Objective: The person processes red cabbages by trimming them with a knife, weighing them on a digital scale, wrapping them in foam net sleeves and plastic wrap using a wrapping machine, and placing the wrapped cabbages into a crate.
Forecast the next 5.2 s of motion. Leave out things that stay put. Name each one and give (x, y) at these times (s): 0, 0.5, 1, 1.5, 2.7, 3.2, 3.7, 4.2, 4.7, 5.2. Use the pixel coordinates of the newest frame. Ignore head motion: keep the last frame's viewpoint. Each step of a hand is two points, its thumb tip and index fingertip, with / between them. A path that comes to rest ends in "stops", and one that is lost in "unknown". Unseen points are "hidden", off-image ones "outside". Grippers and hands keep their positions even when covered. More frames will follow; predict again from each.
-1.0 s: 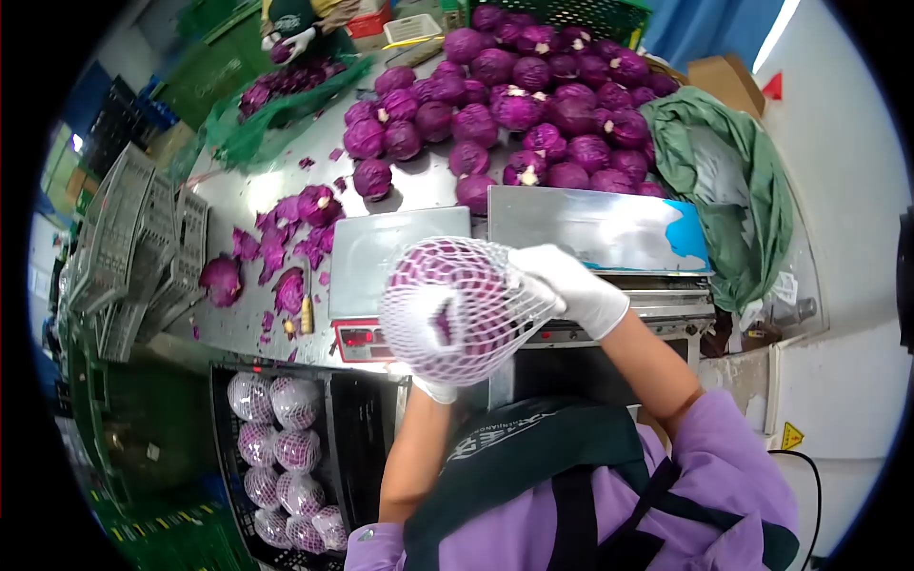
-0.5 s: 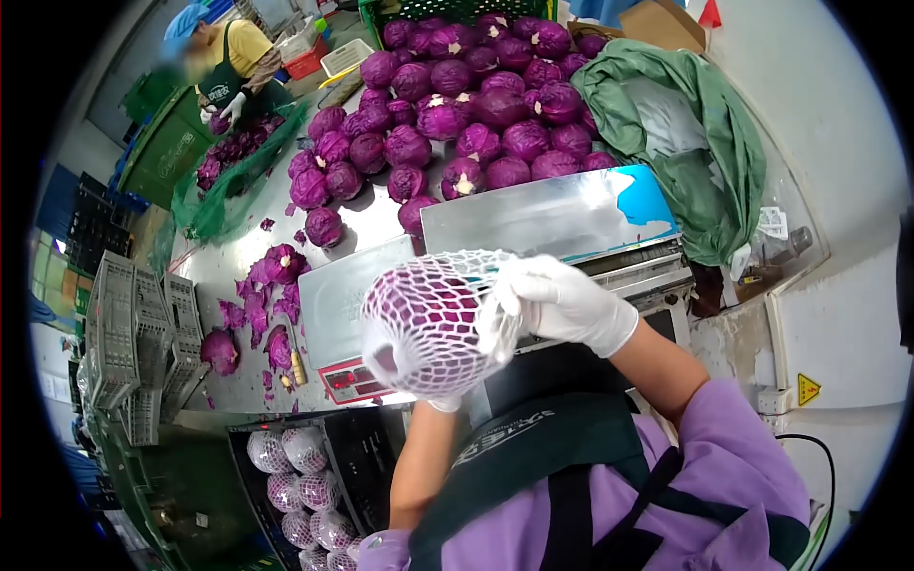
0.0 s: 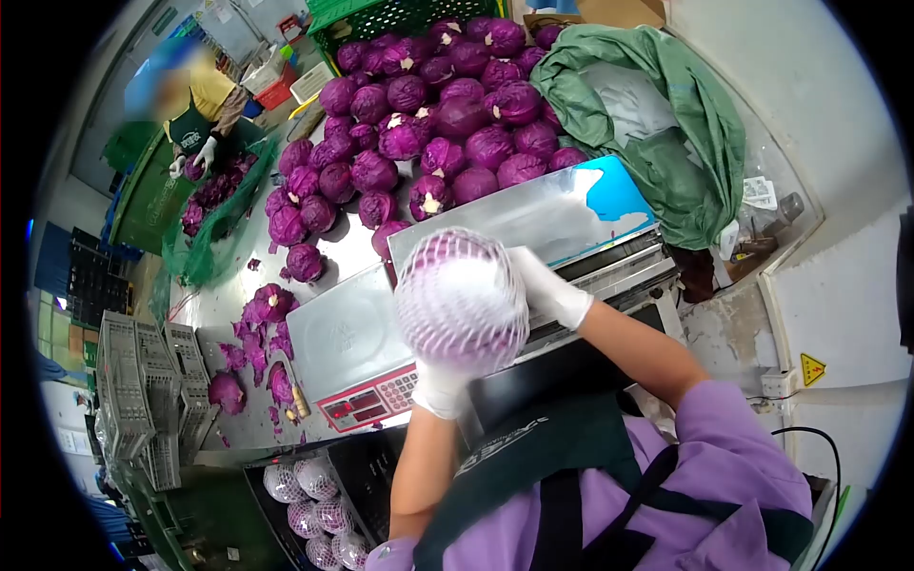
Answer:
red cabbage in white foam net: (460, 300) (524, 224) (523, 228) (523, 228) (588, 391) (559, 400) (588, 374) (549, 397) (534, 394) (486, 421)
clear plastic wrap sheet: hidden (561, 294) (547, 307) (562, 317) (568, 400) (566, 399) (576, 380) (550, 400) (536, 397) (494, 417)
left hand: (430, 308)/(449, 281) (477, 228)/(494, 239) (433, 349)/(446, 320) (432, 370)/(440, 356) (558, 383)/(539, 376) (509, 417)/(530, 417) (506, 396)/(507, 401) (459, 414)/(467, 418) (423, 410)/(428, 416) (418, 419)/(422, 419)
right hand: (483, 263)/(477, 257) (547, 189)/(542, 190) (639, 261)/(615, 249) (677, 274)/(667, 277) (560, 323)/(553, 354) (593, 413)/(567, 403) (616, 370)/(592, 370) (622, 378)/(620, 377) (616, 329)/(615, 336) (543, 362)/(541, 358)

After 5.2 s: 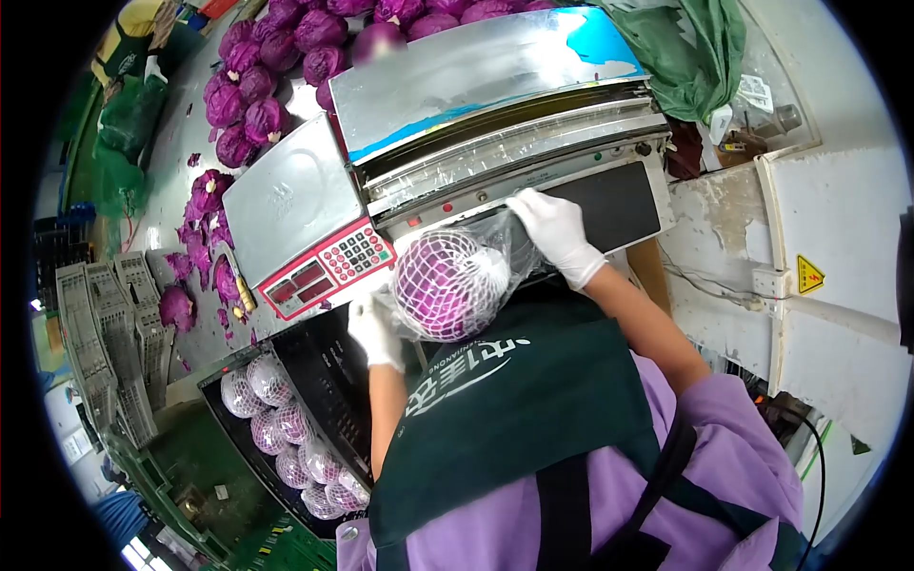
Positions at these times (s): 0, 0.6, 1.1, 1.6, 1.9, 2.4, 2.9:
red cabbage in white foam net: (446, 284) (400, 383) (382, 379) (281, 472) (321, 450) stops
clear plastic wrap sheet: (454, 278) (410, 371) (403, 360) (285, 468) (326, 446) stops
left hand: (367, 291)/(372, 290) (398, 290)/(409, 270) (341, 332)/(379, 293) (273, 494)/(278, 466) (312, 462)/(318, 446) (330, 457)/(340, 457) (341, 446)/(334, 459)
right hand: (513, 210)/(510, 205) (371, 323)/(367, 307) (351, 339)/(347, 342) (317, 369)/(319, 370) (314, 375)/(321, 378) (312, 379)/(322, 381) (313, 388)/(325, 392)

